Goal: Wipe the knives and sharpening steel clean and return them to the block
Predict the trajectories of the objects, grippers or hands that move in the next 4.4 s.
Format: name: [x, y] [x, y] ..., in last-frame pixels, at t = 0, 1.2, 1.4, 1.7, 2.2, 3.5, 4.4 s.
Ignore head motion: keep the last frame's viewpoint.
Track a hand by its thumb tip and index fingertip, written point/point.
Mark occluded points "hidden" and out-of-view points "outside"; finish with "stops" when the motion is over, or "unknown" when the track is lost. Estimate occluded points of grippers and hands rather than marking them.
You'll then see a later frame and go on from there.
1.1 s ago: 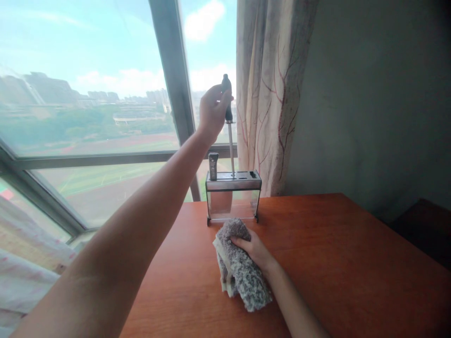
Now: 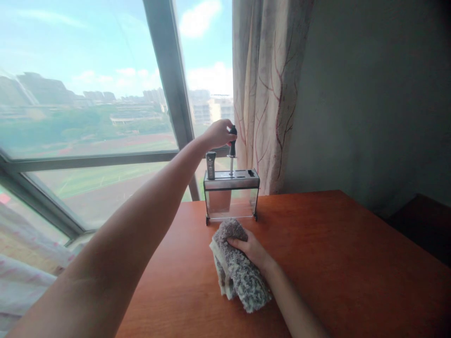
black-handled sharpening steel: [232, 161] [231, 178] stops
gray patterned towel: [240, 266] [240, 266] [239, 266] [241, 257] [243, 251] [233, 247] [240, 259]
left hand: [235, 139]/[236, 135] [235, 159]/[233, 154] [235, 158]/[233, 150] [237, 177]/[239, 166] [239, 242]/[239, 230] [223, 250]/[223, 234] [229, 248]/[228, 236]
right hand: [228, 240]/[226, 234] [228, 241]/[225, 234] [229, 240]/[226, 233] [238, 229]/[232, 226] [252, 224]/[237, 228] [248, 237]/[239, 232] [253, 228]/[250, 224]

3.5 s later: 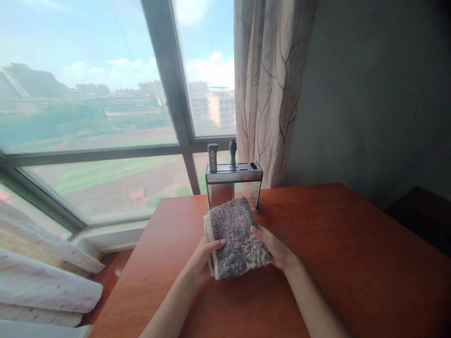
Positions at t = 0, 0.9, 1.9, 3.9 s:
black-handled sharpening steel: [233, 170] [233, 170] [233, 170] [272, 164]
gray patterned towel: [237, 238] [244, 250] [290, 237] [290, 237]
clear knife block with cleaver: [234, 189] [234, 189] [234, 189] [271, 186]
left hand: [227, 242]/[226, 227] [233, 240]/[231, 228] [272, 264]/[282, 246] [255, 223]/[245, 197]
right hand: [252, 229]/[242, 224] [256, 220]/[253, 217] [274, 227]/[279, 214] unknown

